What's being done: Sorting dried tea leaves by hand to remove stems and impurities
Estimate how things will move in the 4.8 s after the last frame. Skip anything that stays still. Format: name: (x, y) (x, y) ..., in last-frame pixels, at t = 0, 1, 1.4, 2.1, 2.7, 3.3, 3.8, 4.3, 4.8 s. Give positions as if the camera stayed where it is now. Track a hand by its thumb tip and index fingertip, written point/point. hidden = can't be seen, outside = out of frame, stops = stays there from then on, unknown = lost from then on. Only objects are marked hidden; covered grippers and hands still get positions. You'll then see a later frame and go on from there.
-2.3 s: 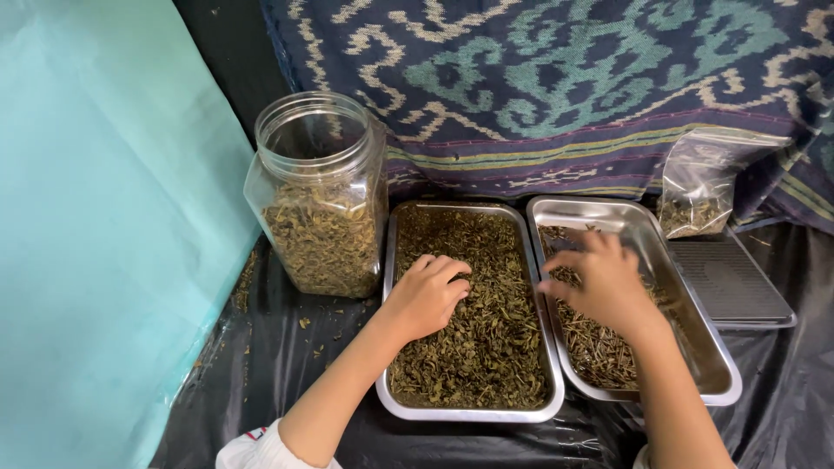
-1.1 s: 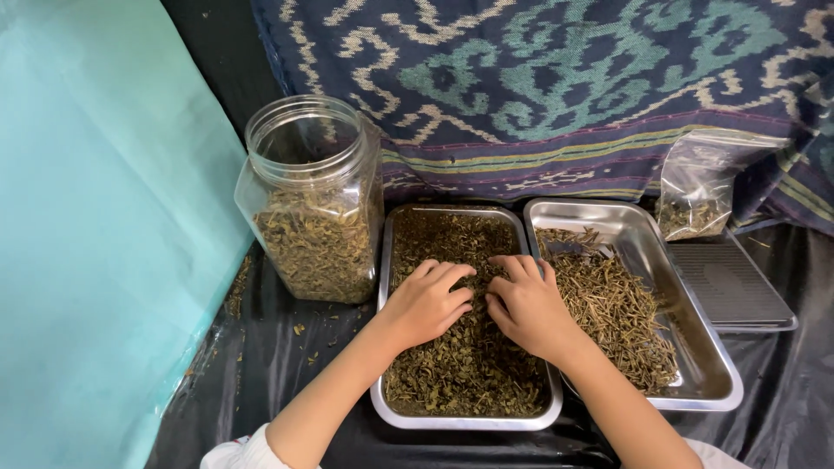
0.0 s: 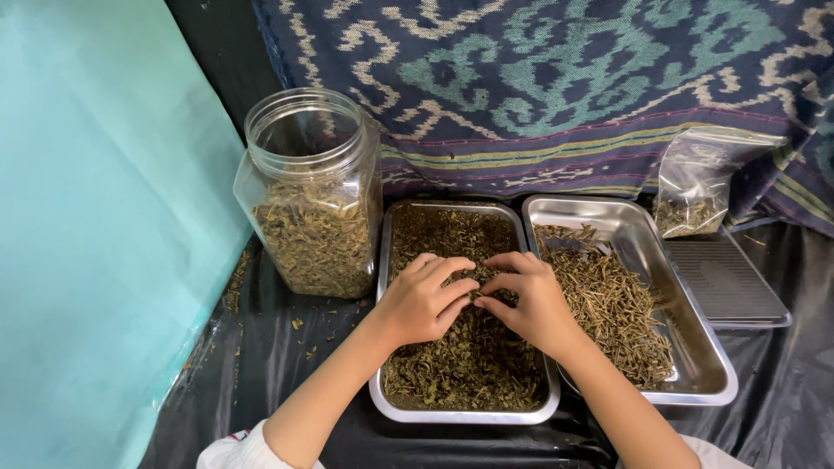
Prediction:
left hand: (473, 295)/(475, 289) (457, 292)/(469, 288) (468, 298)/(463, 298) (453, 287)/(460, 284) (459, 305)/(456, 305) (467, 295)/(459, 295) (474, 295)/(466, 290) (451, 268)/(455, 262) (456, 290)/(456, 285)
right hand: (483, 297)/(482, 294) (558, 271)/(560, 270) (514, 300)/(510, 292) (480, 319)/(485, 310) (487, 305)/(490, 299) (486, 299)/(491, 297) (483, 299)/(482, 299) (537, 279)/(540, 270) (541, 294)/(536, 284)

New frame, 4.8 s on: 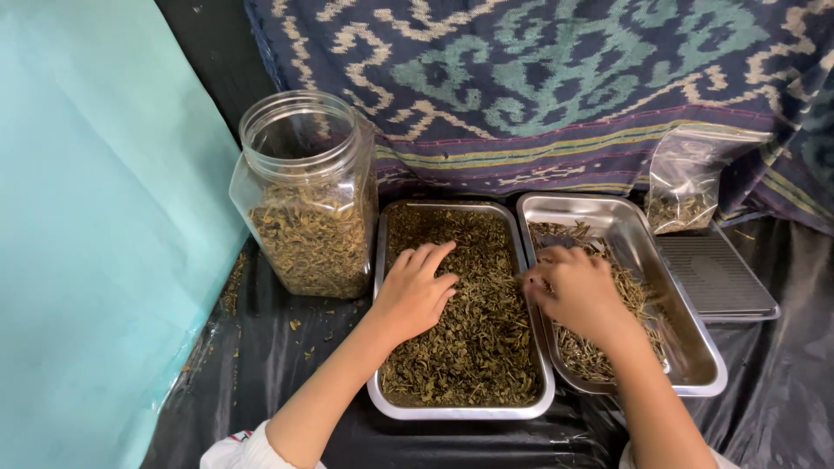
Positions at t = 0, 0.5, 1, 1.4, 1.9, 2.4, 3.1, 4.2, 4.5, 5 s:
left hand: (450, 289)/(451, 283) (451, 282)/(446, 281) (456, 286)/(458, 274) (476, 301)/(464, 278) (476, 303)/(457, 290) (461, 283)/(453, 284) (465, 297)/(454, 296) (462, 292)/(455, 290) (461, 285)/(457, 285) (450, 272)/(443, 272)
right hand: (534, 291)/(529, 281) (464, 303)/(472, 293) (481, 281)/(480, 283) (477, 284)/(471, 283) (470, 284)/(465, 278) (470, 280)/(460, 275) (469, 285)/(469, 286) (470, 285)/(469, 283) (469, 284)/(467, 283) (481, 297)/(490, 296)

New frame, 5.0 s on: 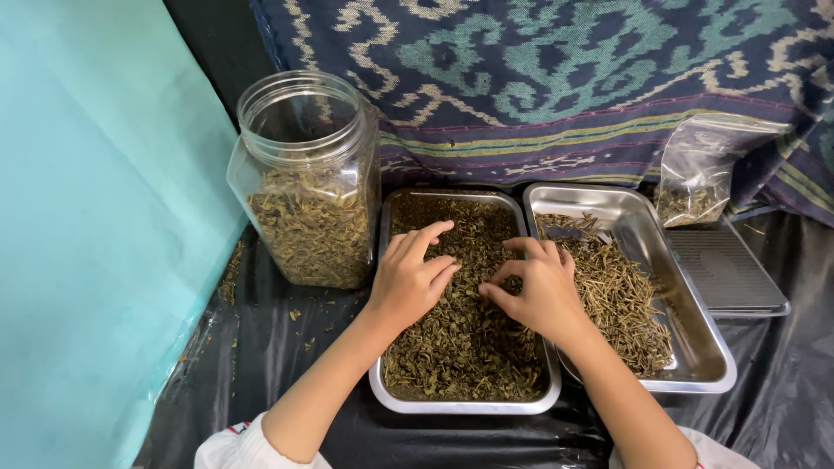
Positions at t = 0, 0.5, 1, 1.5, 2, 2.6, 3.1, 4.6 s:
dried tea leaf: hidden hidden hidden hidden hidden (486, 275) (494, 274) (337, 101)
left hand: (456, 263)/(448, 263) (456, 258)/(448, 258) (395, 131)/(387, 137) (318, 120)/(308, 109) (488, 291)/(475, 264) (473, 282)/(475, 283) (490, 293)/(487, 270) (322, 101)/(326, 96)
right hand: (487, 290)/(496, 288) (499, 311)/(500, 307) (488, 300)/(491, 296) (493, 284)/(491, 282) (498, 274)/(497, 273) (500, 271)/(498, 274) (495, 276)/(492, 278) (481, 297)/(493, 281)

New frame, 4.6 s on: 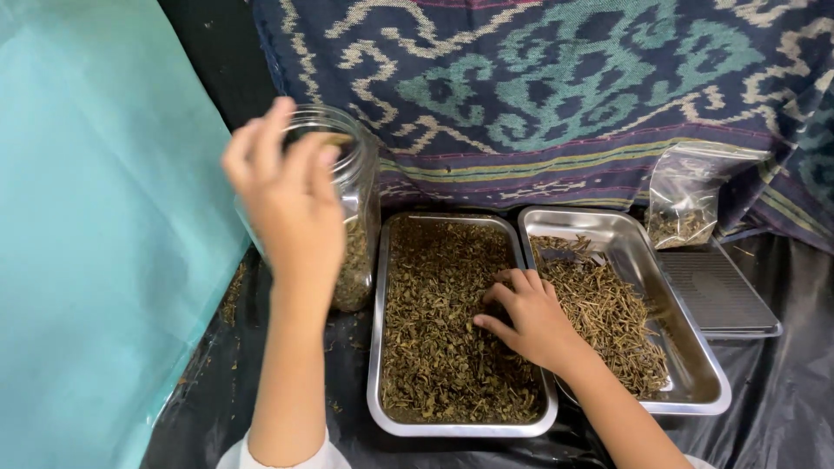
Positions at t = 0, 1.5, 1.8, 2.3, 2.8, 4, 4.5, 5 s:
left hand: (323, 139)/(327, 133) (443, 313)/(433, 296) (437, 310)/(432, 296) (445, 309)/(439, 312) (465, 306)/(455, 319) (309, 134)/(309, 134) (303, 155)/(308, 146) (441, 215)/(433, 196)
right hand: (475, 321)/(488, 304) (492, 313)/(499, 316) (485, 338)/(488, 330) (486, 311)/(486, 311) (481, 314)/(477, 313) (480, 313)/(487, 311) (523, 379)/(508, 354) (492, 321)/(492, 319)

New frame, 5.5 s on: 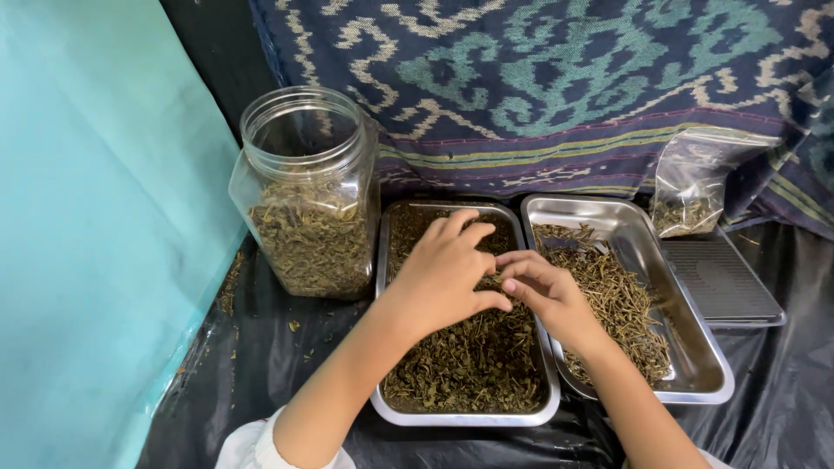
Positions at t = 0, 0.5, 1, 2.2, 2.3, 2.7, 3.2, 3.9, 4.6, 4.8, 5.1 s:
left hand: (510, 308)/(484, 276) (495, 291)/(494, 266) (491, 285)/(498, 271) (350, 163)/(326, 135) (363, 177)/(334, 140) (384, 209)/(336, 137) (476, 285)/(467, 250) (453, 301)/(437, 297) (463, 248)/(432, 221) (477, 266)/(448, 244) (476, 351)/(453, 248)
right hand: (502, 285)/(497, 284) (505, 279)/(501, 284) (504, 282)/(492, 289) (483, 334)/(484, 323) (483, 335)/(484, 324) (485, 309)/(493, 305) (566, 292)/(570, 277) (529, 317)/(535, 290) (452, 286)/(467, 239) (463, 330)/(461, 250) (474, 352)/(458, 254)

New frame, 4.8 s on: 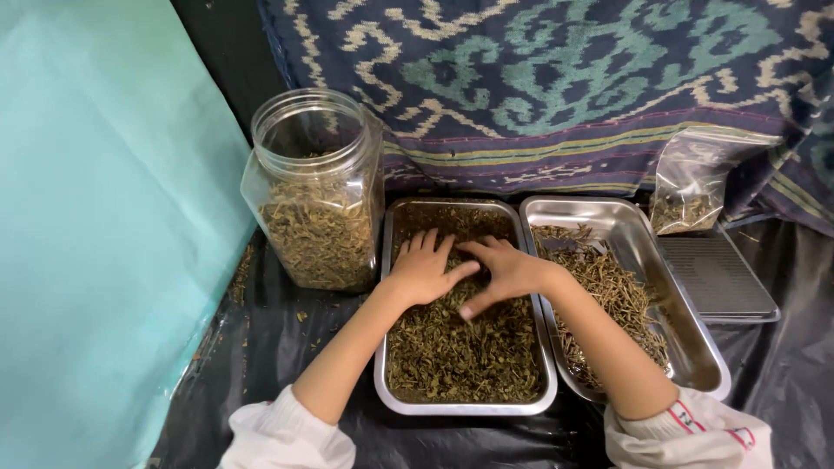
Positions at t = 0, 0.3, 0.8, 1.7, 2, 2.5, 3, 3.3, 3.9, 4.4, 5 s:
handful of dried tea leaves: hidden (463, 293) (459, 284) (473, 265) (469, 307) (469, 269) (471, 322) hidden hidden hidden hidden
left hand: (478, 261)/(451, 239) (474, 342)/(454, 243) (474, 329)/(452, 247) (449, 298)/(462, 234) (475, 355)/(454, 265) (451, 295)/(458, 234) (477, 291)/(453, 253) (471, 249)/(461, 240) (452, 246)/(456, 249) (458, 248)/(459, 250) (469, 276)/(469, 277)
right hand: (463, 322)/(463, 245) (474, 343)/(459, 249) (477, 317)/(458, 249) (474, 289)/(470, 242) (484, 358)/(475, 266) (485, 287)/(460, 222) (478, 380)/(477, 269) (440, 307)/(454, 246) (521, 356)/(486, 308) (499, 291)/(487, 282) (499, 275)/(496, 262)

